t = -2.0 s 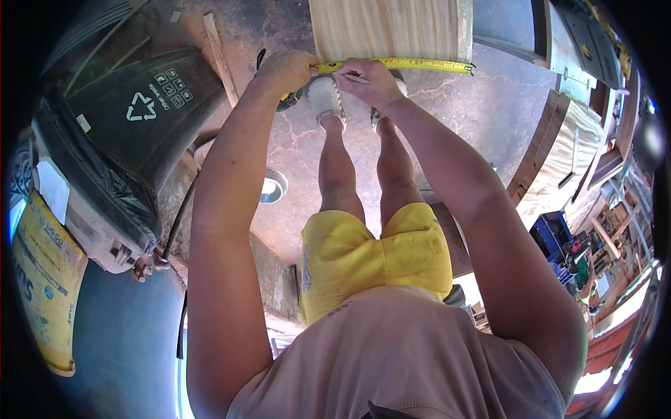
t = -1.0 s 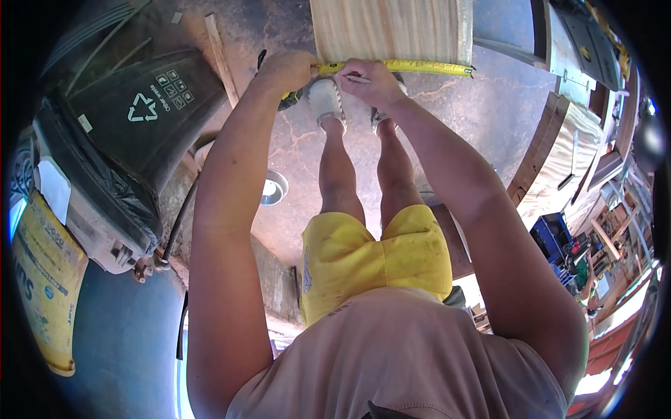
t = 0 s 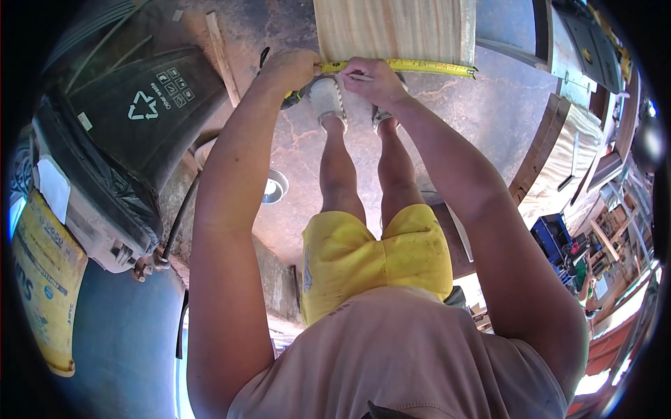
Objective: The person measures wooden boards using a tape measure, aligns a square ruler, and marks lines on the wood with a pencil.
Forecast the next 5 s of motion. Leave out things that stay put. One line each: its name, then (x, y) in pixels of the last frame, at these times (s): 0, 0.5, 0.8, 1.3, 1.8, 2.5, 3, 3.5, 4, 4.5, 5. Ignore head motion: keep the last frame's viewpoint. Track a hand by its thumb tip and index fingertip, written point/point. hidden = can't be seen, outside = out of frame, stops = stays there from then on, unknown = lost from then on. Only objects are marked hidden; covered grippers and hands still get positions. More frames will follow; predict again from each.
yellow and black tape measure: (291, 96) (289, 115) (311, 175) (335, 204) (453, 207) (517, 223) (523, 221) (522, 223) (522, 223) hidden hidden
metal try square with dark handle: hidden hidden (569, 161) (569, 161) (569, 161) (569, 161) (567, 170) (492, 203) (336, 111) (321, 58) (319, 46)
pencil: (360, 76) hidden hidden hidden hidden hidden hidden hidden hidden hidden (369, 60)
left hand: (318, 70)/(321, 65) (321, 90)/(318, 89) (360, 170)/(356, 168) (400, 240)/(392, 207) (505, 237)/(503, 211) (574, 172)/(584, 168) (571, 177)/(574, 172) (497, 197)/(498, 190) (336, 158)/(344, 151) (326, 89)/(328, 87) (328, 77)/(320, 71)
right hand: (345, 82)/(346, 77) (373, 110)/(366, 106) (452, 156)/(438, 152) (449, 196)/(433, 189) (501, 262)/(497, 230) (531, 238)/(535, 246) (543, 237)/(545, 245) (516, 252)/(513, 235) (357, 177)/(357, 161) (362, 104)/(360, 89) (370, 89)/(369, 73)

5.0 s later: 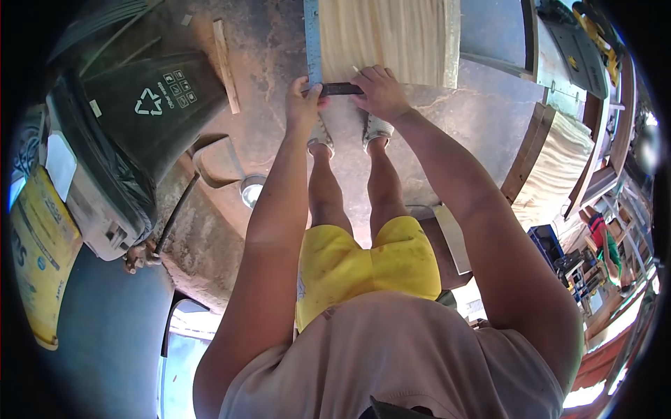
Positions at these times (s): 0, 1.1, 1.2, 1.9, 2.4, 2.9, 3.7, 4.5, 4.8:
pencil: (356, 70) (360, 69) (360, 68) (362, 66) (360, 67) (357, 68) (340, 67) (340, 73) (345, 13)
left hand: (319, 85)/(313, 80) (325, 89)/(314, 70) stops
right hand: (356, 97)/(356, 82) (361, 97)/(362, 83) (361, 96)/(362, 82) (360, 94)/(360, 80) (365, 46)/(365, 44) (346, 70)/(345, 60) (333, 69)/(336, 62) (329, 77)/(333, 75) (335, 16)/(336, 14)

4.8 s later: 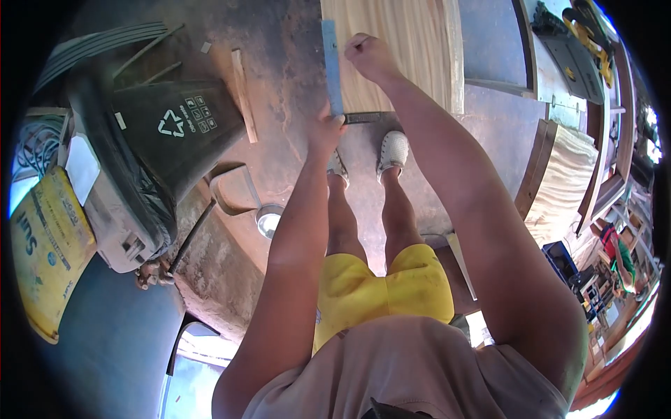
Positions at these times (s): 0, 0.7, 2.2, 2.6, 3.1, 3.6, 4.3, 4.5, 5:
yellow and black tape measure: hidden (558, 273) (518, 259) (458, 217) outside outside hidden hidden outside
metal try square with dark handle: (333, 84) (319, 187) (412, 24) (417, 19) stops
pencil: (359, 45) hidden hidden hidden hidden hidden hidden hidden outside
left hand: (343, 117)/(333, 98) (329, 220)/(322, 187) (413, 79)/(418, 43) (462, 116)/(461, 88) outside outside outside outside outside
right hand: (349, 49)/(350, 46) (349, 236)/(346, 213) (512, 252)/(509, 265) (462, 215)/(458, 213) outside outside outside outside outside

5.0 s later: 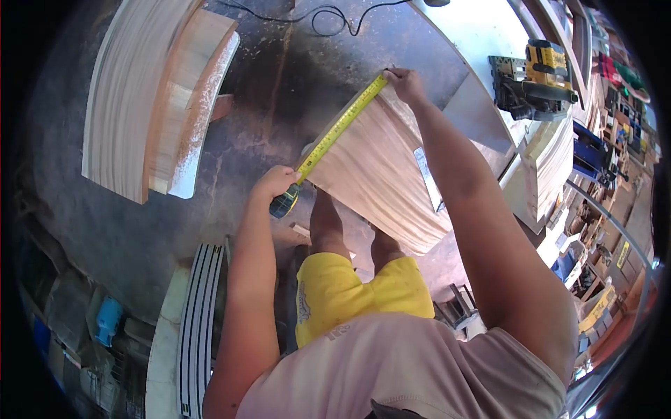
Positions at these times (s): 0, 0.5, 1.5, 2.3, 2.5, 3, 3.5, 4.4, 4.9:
pencil: (390, 70) (390, 71) (388, 71) (390, 66) (389, 64) (388, 64) (387, 63) (390, 66) (407, 82)

